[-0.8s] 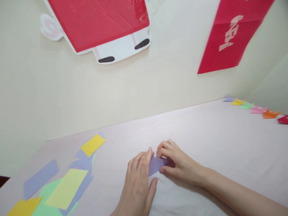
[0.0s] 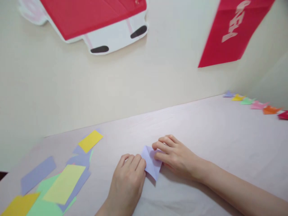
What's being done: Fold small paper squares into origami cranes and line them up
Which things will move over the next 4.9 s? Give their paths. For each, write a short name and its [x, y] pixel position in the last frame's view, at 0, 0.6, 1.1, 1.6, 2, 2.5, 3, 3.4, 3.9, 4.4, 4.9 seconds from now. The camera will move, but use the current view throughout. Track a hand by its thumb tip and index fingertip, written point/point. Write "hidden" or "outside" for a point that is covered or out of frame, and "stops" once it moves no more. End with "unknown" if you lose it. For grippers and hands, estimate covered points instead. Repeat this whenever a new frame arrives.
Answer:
lavender origami paper: [152, 162] [145, 155] [145, 154] [145, 155] [144, 155] [147, 154] [148, 154] [149, 153] [146, 155] [144, 158] [151, 162]
left hand: [141, 166]/[146, 173] [136, 172]/[143, 162] [139, 177]/[147, 160] [139, 179]/[148, 161] [144, 175]/[148, 162] [145, 175]/[148, 162] [140, 175]/[144, 169] [143, 176]/[148, 163] [137, 176]/[138, 174] [135, 176]/[138, 156] [151, 188]/[147, 162]
right hand: [159, 156]/[157, 161] [151, 148]/[152, 153] [150, 149]/[151, 152] [150, 148]/[151, 151] [150, 151]/[146, 149] [155, 157]/[144, 147] [164, 153]/[147, 143] [153, 157]/[146, 148] [155, 156]/[146, 148] [154, 160]/[145, 152] [161, 156]/[154, 166]

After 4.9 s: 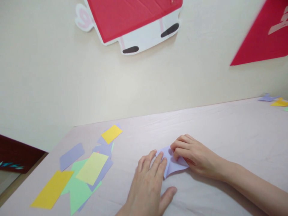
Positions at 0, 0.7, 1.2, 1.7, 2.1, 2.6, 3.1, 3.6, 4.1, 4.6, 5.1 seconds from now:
lavender origami paper: [171, 161] [165, 152] [165, 153] [165, 153] [166, 152] [166, 153] [166, 153] [165, 154] [168, 155] [164, 167] [169, 168]
left hand: [172, 187]/[168, 160] [177, 189]/[168, 159] [179, 193]/[168, 162] [180, 193]/[169, 161] [181, 193]/[169, 160] [180, 193]/[169, 162] [182, 193]/[172, 161] [172, 188]/[161, 169] [157, 163]/[160, 148] [148, 157]/[156, 162] [162, 188]/[174, 171]
right hand: [183, 157]/[175, 165] [172, 149]/[166, 148] [170, 149]/[166, 151] [170, 148]/[167, 151] [172, 153]/[166, 150] [174, 156]/[166, 149] [179, 154]/[166, 150] [173, 154]/[167, 149] [177, 158]/[166, 143] [179, 178]/[164, 171] [176, 174]/[176, 178]

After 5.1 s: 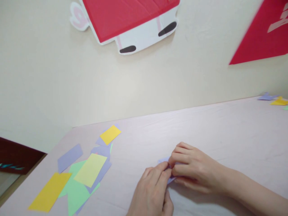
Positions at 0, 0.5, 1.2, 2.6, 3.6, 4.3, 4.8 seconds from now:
lavender origami paper: [168, 169] [171, 166] [169, 164] stops
left hand: [160, 190]/[172, 172] [180, 200]/[175, 173] [169, 186]/[174, 174] [170, 188]/[173, 170] [183, 205]/[172, 170] [167, 186]/[174, 172] [168, 186]/[175, 171]
right hand: [175, 175]/[175, 179] [172, 162]/[178, 168] [173, 159]/[168, 158] [169, 154]/[168, 158] stops

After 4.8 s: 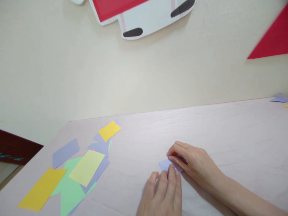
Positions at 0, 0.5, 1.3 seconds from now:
left hand: [171, 190]/[178, 174] [186, 199]/[178, 175] [198, 215]/[176, 177]
right hand: [172, 155]/[171, 159] [173, 156]/[171, 159] [190, 170]/[171, 157]

